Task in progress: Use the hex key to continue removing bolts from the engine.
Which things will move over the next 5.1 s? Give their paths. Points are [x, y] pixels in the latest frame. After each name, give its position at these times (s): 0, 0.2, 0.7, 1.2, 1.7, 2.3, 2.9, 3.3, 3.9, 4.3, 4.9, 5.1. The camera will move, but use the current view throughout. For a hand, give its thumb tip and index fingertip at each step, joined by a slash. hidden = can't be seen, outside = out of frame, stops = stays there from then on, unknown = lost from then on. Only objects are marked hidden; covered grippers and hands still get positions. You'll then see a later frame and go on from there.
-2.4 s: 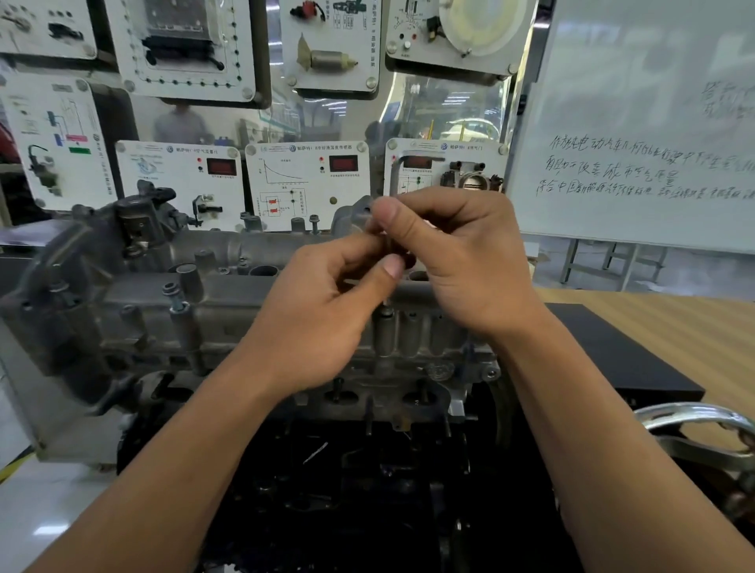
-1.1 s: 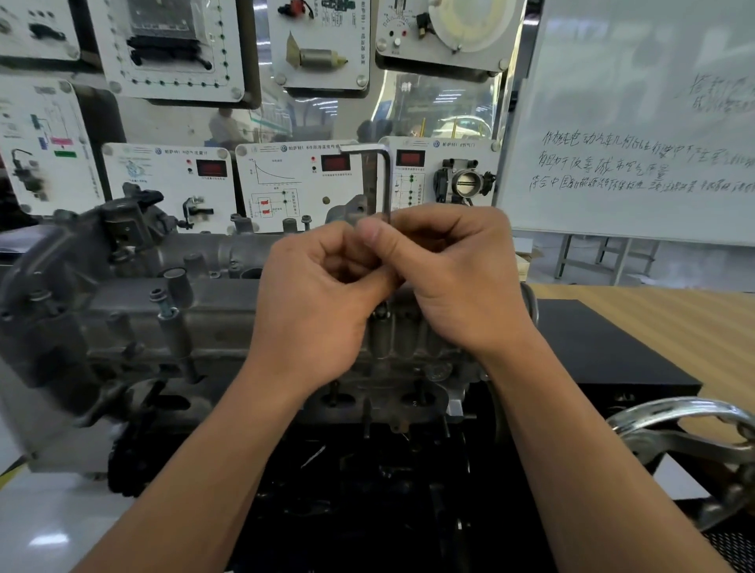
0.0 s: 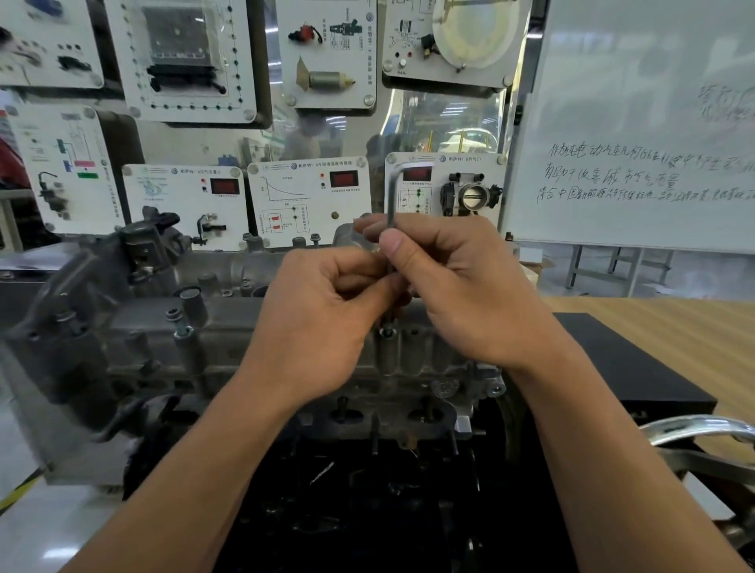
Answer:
silver L-shaped hex key: [390, 219] [398, 219] [399, 216] [400, 220] [391, 220] [400, 212] [430, 203] [508, 229] [492, 240] [488, 239] [501, 238] [504, 233]
left hand: [401, 277]/[414, 273] [421, 275]/[396, 273] [411, 272]/[430, 252] [400, 286]/[416, 273] [401, 273]/[394, 270] [413, 266]/[414, 256] [402, 321]/[407, 317] [433, 305]/[413, 297] [352, 263]/[381, 267] [377, 278]/[396, 270] [439, 283]/[427, 262] [496, 280]/[499, 302]
right hand: [388, 239]/[363, 239] [387, 232]/[375, 238] [388, 236]/[376, 232] [387, 237]/[376, 241] [379, 238]/[368, 241] [385, 224]/[371, 236] [425, 177]/[408, 189] [495, 211]/[486, 233] [481, 228]/[466, 238] [477, 227]/[464, 240] [495, 230]/[476, 247] [497, 240]/[471, 241]

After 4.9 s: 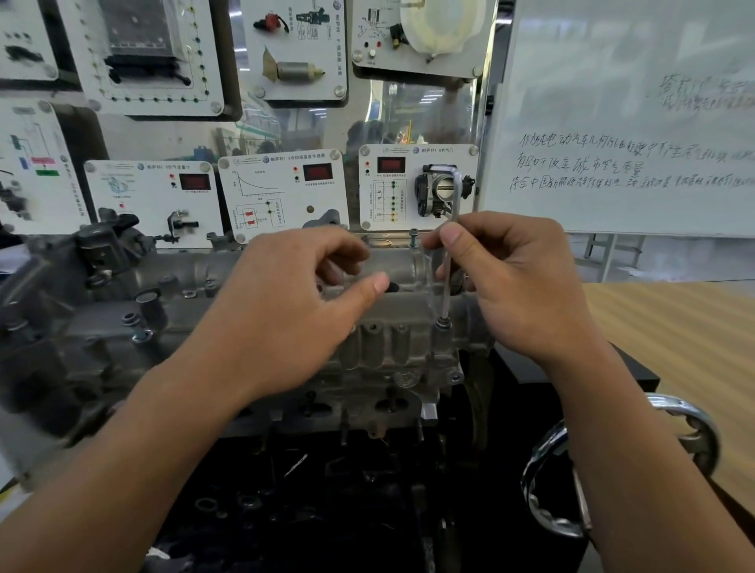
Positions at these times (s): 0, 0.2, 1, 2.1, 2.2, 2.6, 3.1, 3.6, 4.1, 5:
silver L-shaped hex key: [451, 234] [452, 229] [456, 237] [448, 241] [450, 233] [458, 200] [457, 211] [455, 222] [453, 226] [450, 234]
left hand: [388, 280]/[380, 260] [446, 275]/[451, 295] [461, 282]/[463, 298] [465, 281]/[445, 303] [462, 276]/[427, 308] [460, 286]/[468, 304] [448, 285]/[447, 310] [474, 272]/[445, 286] [453, 284]/[461, 297] [458, 275]/[458, 284]
right hand: [445, 226]/[429, 243] [446, 236]/[422, 238] [465, 156]/[429, 184] [358, 177]/[401, 215] [355, 176]/[409, 229] [389, 201]/[460, 217] [425, 208]/[419, 206] [455, 149]/[438, 185] [441, 234]/[427, 221] [451, 243]/[432, 254]

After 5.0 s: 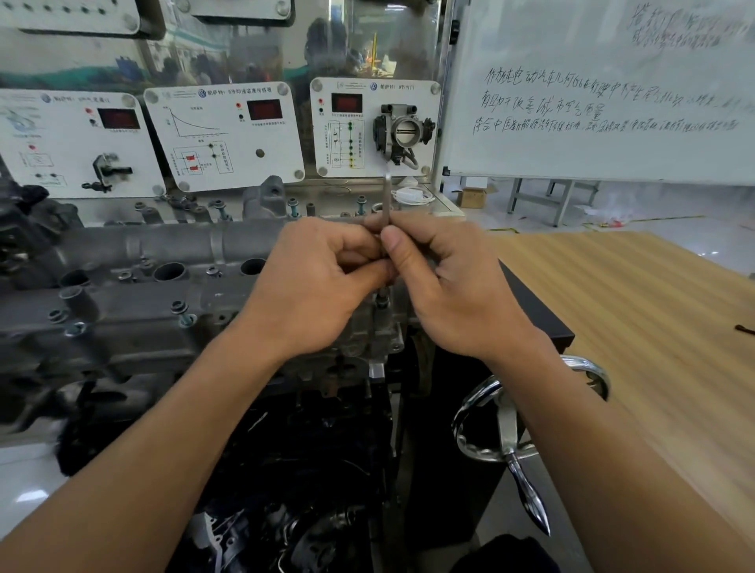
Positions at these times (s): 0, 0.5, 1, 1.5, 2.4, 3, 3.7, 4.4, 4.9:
silver L-shaped hex key: [387, 220] [384, 211] [397, 202] [390, 199] [391, 198] [392, 195] [392, 193] [388, 198] [388, 213]
left hand: [394, 262]/[395, 269] [396, 263]/[405, 269] [399, 257]/[401, 260] [409, 257]/[405, 241] [411, 245]/[409, 223] [405, 249]/[400, 235] [408, 253]/[411, 246] [398, 261]/[410, 239] [423, 266]/[371, 263]
right hand: [387, 231]/[371, 239] [383, 222]/[366, 237] [383, 210]/[368, 223] [376, 211]/[367, 215] [380, 207]/[374, 215] [374, 205]/[369, 213] [375, 198]/[369, 218] [363, 208]/[357, 214] [373, 184]/[379, 216]

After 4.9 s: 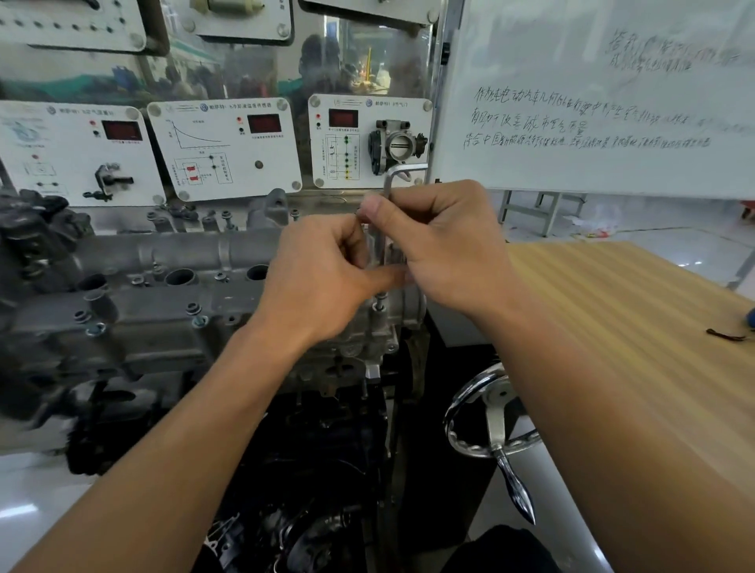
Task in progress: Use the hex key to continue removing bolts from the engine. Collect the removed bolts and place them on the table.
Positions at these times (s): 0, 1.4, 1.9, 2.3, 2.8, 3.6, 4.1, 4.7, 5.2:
bunch of long dark bolts: hidden hidden [376, 291] [266, 383] [242, 397] [150, 438] [111, 450] [45, 456] [24, 459]
left hand: [416, 272]/[369, 269] [554, 347]/[558, 348] [247, 235]/[295, 264] [215, 302]/[321, 321] [195, 335]/[285, 345] [117, 369]/[177, 367] [88, 381]/[134, 381] [41, 386]/[74, 377] [15, 391]/[41, 392]
right hand: [372, 199]/[376, 227] [508, 281]/[521, 300] [363, 253]/[379, 259] [238, 261]/[277, 280] [172, 287]/[238, 301] [137, 261]/[148, 270] [41, 318]/[70, 293] outside/[21, 392] outside

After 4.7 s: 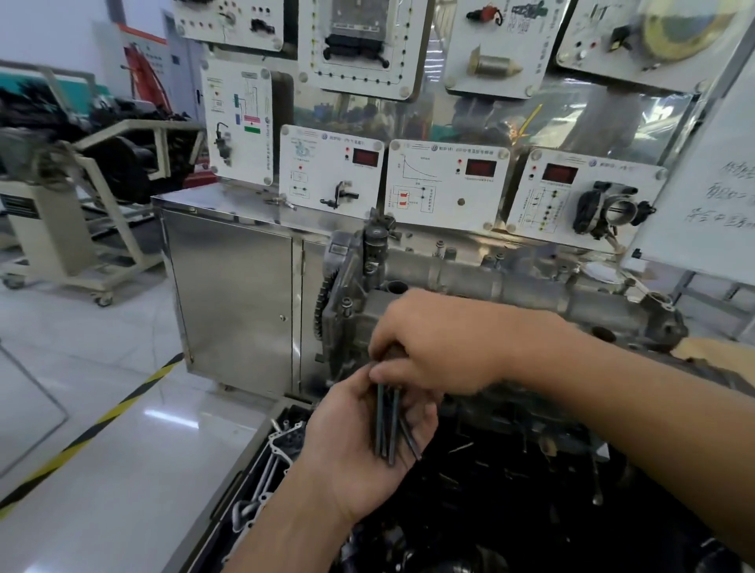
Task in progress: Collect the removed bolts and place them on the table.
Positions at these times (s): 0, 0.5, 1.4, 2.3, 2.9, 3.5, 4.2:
bunch of long dark bolts: [389, 423] [370, 418] [548, 445] [572, 422] [555, 280] [498, 287] [482, 284]
left hand: [388, 365]/[420, 369] [362, 361]/[394, 372] [532, 372]/[590, 406] [572, 360]/[635, 381] [551, 247]/[596, 248] [493, 255]/[528, 254] [473, 250]/[511, 248]
right hand: [365, 367]/[391, 369] [342, 293]/[371, 304] [567, 277]/[575, 275] [546, 361]/[591, 387] [620, 282]/[630, 285] [491, 236]/[492, 236] [471, 240]/[477, 253]

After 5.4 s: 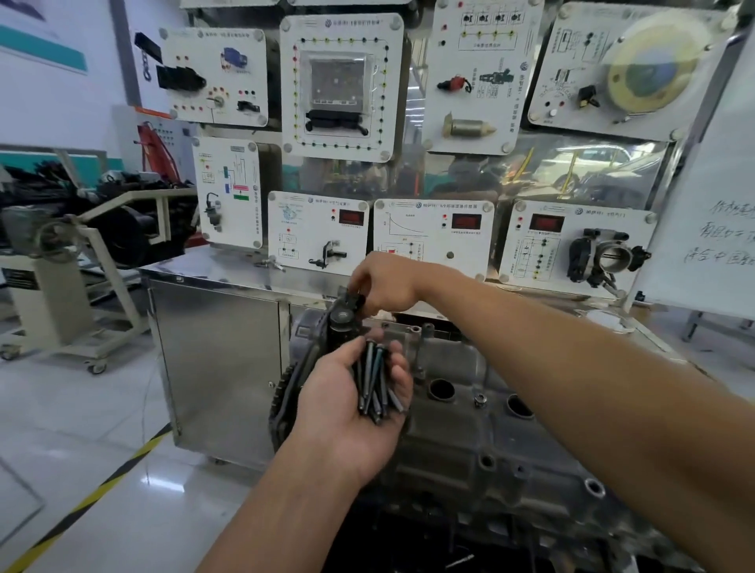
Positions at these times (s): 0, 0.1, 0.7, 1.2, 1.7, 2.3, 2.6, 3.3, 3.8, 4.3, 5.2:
bunch of long dark bolts: [374, 380] [365, 387] [372, 391] [379, 392] [377, 395] [362, 397] [363, 394] [449, 423] [493, 434] [716, 474] outside
left hand: [375, 333]/[391, 329] [366, 340]/[380, 335] [370, 334]/[403, 328] [382, 335]/[405, 338] [377, 340]/[401, 343] [364, 342]/[386, 345] [366, 341]/[389, 342] [452, 360]/[483, 364] [489, 375]/[522, 386] [715, 407]/outside outside
right hand: [366, 315]/[356, 308] [362, 313]/[357, 304] [363, 354]/[357, 351] [473, 403]/[490, 405] [418, 316]/[423, 321] [413, 385]/[435, 384] [411, 378]/[426, 376] [446, 359]/[476, 365] [557, 412]/[587, 421] [703, 411]/[713, 448] outside

